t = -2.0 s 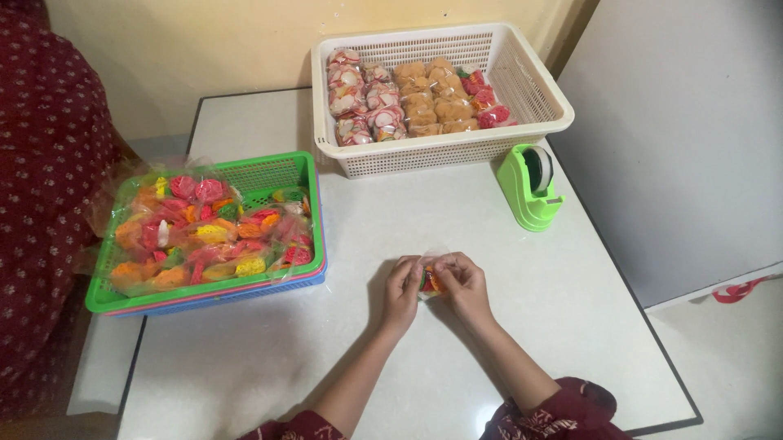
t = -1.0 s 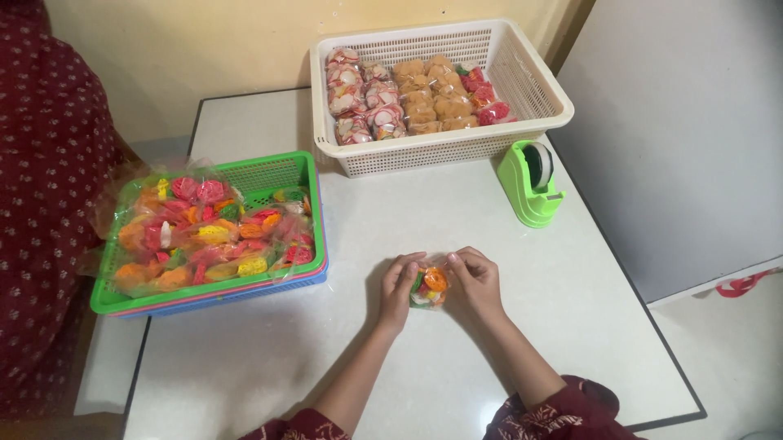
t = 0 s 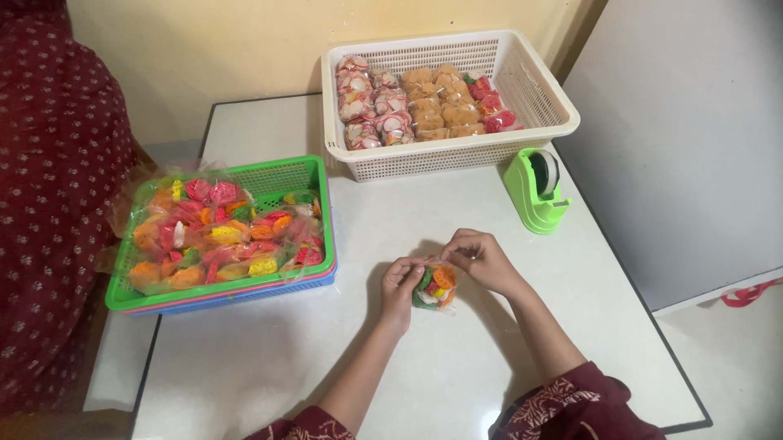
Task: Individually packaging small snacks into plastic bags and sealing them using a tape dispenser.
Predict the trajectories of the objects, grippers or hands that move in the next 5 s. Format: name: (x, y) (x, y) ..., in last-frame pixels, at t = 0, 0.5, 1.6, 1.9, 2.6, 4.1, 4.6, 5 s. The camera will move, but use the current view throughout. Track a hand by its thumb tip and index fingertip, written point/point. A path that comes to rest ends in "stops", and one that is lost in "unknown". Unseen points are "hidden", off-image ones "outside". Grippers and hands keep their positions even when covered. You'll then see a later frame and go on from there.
left hand: (424, 266)/(425, 261) (425, 270)/(427, 272) (432, 269)/(426, 255) (437, 270)/(435, 266) (433, 272)/(433, 265) (434, 272)/(432, 259) (434, 289)/(438, 272) (436, 286)/(439, 281)
right hand: (446, 257)/(438, 258) (449, 254)/(440, 257) (442, 271)/(445, 267) (444, 274)/(447, 273) (436, 285)/(430, 277) (425, 282)/(427, 273) (434, 284)/(434, 276) (441, 284)/(435, 286)

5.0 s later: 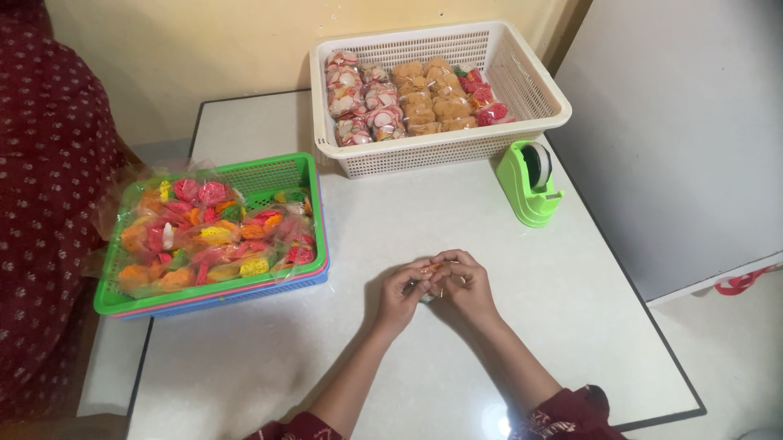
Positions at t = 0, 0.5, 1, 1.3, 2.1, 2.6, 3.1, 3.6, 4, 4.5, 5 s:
clear bag of orange, green and white snacks: (432, 277) (435, 276) (428, 268) (425, 265) (425, 266) (429, 254) (426, 250) (426, 254) (431, 248) (491, 235) (491, 238)
left hand: (431, 282)/(434, 276) (429, 281)/(436, 282) (428, 280)/(434, 271) (424, 280)/(427, 266) (439, 278)/(428, 269) (438, 262)/(427, 257) (434, 260)/(420, 253) (436, 263)/(411, 238) (441, 258)/(418, 234) (501, 243)/(480, 218) (500, 245)/(481, 220)
right hand: (436, 279)/(430, 281) (443, 285)/(436, 291) (435, 287)/(427, 285) (430, 281)/(429, 269) (434, 277)/(437, 271) (443, 275)/(442, 260) (505, 243)/(506, 232) (551, 184)/(547, 190) (553, 186)/(547, 193) (547, 207)/(540, 217) (558, 212)/(549, 219)

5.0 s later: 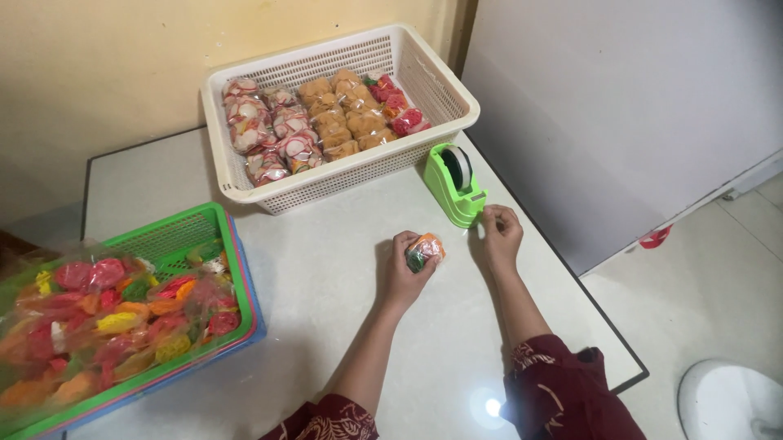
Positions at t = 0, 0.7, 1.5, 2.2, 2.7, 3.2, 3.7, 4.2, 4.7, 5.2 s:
clear bag of orange, green and white snacks: (425, 252) (360, 267) (359, 266) (360, 268) (358, 268) (361, 264) (361, 267) (370, 268) (385, 251) (411, 85)
left hand: (434, 257)/(412, 236) (371, 273)/(354, 256) (368, 274)/(356, 255) (368, 274)/(357, 262) (366, 270)/(354, 256) (374, 276)/(354, 255) (365, 288)/(355, 255) (383, 278)/(369, 253) (374, 258)/(374, 239) (399, 92)/(402, 77)
right hand: (487, 209)/(480, 217) (375, 274)/(371, 286) (371, 269)/(373, 283) (368, 278)/(368, 290) (371, 282)/(380, 291) (381, 274)/(380, 277) (377, 281)/(379, 285) (365, 295)/(370, 257) (375, 262)/(383, 248) (403, 96)/(416, 82)

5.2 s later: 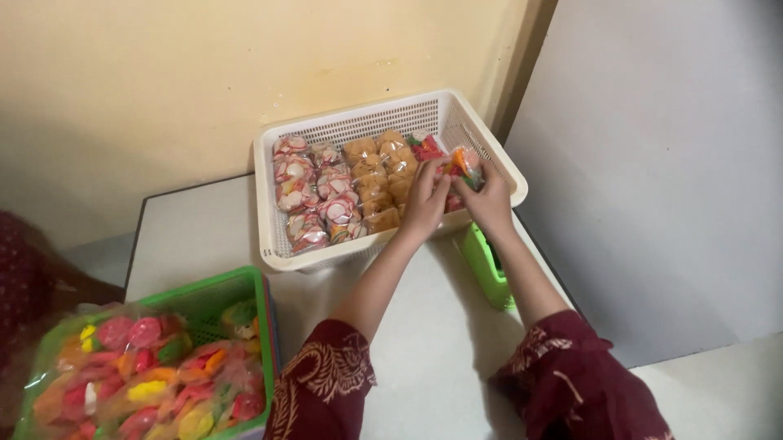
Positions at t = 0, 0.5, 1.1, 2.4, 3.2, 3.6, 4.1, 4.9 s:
clear bag of orange, green and white snacks: (462, 167) hidden hidden (476, 193) stops
clear bag of pink, yellow and white snacks: (241, 318) (241, 318) (241, 318) (248, 316) (394, 339) (414, 371) (413, 388) (416, 391)
left hand: (450, 177)/(455, 161) (458, 202)/(471, 194) (460, 205)/(472, 191) (229, 333)/(246, 305) (365, 325)/(376, 312) (412, 374)/(398, 347) (405, 370)/(395, 357) (401, 383)/(418, 373)
right hand: (453, 177)/(467, 162) (477, 198)/(478, 181) (472, 198)/(480, 195) (257, 319)/(251, 314) (379, 354)/(379, 314) (407, 391)/(408, 344) (424, 370)/(415, 362) (418, 376)/(415, 369)

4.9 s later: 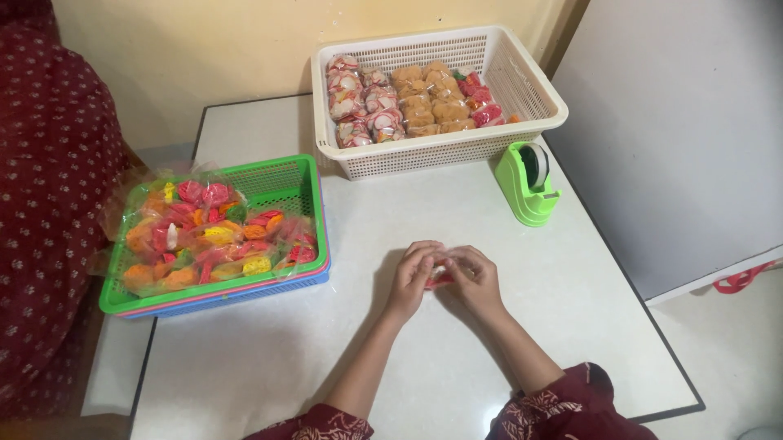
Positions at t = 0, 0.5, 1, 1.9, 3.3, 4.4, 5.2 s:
left hand: (430, 256)/(445, 254) (450, 273)/(440, 250) (429, 262)/(448, 258) (425, 277)/(426, 271) (412, 254)/(433, 252) (432, 269)/(425, 260) (420, 253)/(440, 256)
right hand: (444, 260)/(441, 256) (449, 263)/(450, 253) (445, 261)/(440, 258) (435, 266)/(434, 262) (452, 262)/(452, 263) (455, 247)/(465, 267) (464, 248)/(455, 251)

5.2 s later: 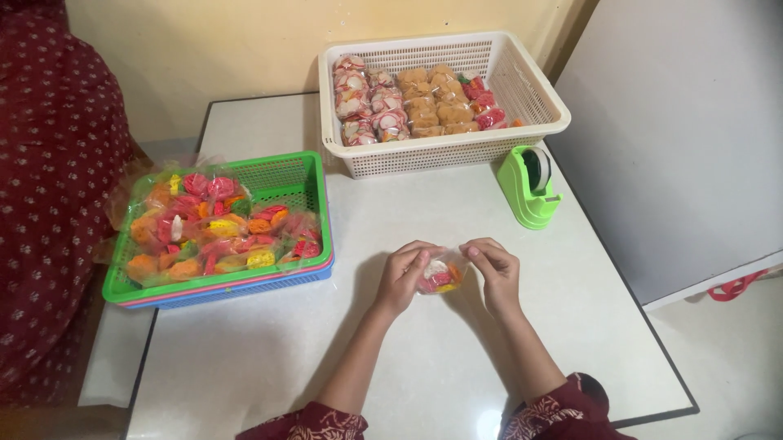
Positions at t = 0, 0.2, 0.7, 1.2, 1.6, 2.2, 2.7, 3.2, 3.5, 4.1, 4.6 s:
clear bag of pink, yellow and white snacks: (440, 274) (448, 273) (450, 278) (456, 279) (434, 274) (436, 271) (440, 273) (432, 275) (436, 273) (435, 270) (430, 267)
left hand: (427, 249)/(447, 254) (433, 255)/(436, 254) (439, 254)/(436, 262) (452, 282)/(448, 269) (429, 260)/(426, 259) (430, 258)/(434, 257) (428, 268)/(435, 265) (427, 251)/(434, 245) (433, 264)/(436, 252) (421, 258)/(428, 249) (417, 253)/(422, 254)
right hand: (470, 247)/(460, 249) (478, 245)/(467, 248) (482, 246)/(467, 255) (492, 245)/(478, 252) (447, 261)/(445, 253) (448, 263)/(444, 255) (437, 263)/(437, 258) (459, 252)/(453, 255) (457, 249)/(454, 242) (463, 242)/(457, 240) (470, 238)/(473, 232)

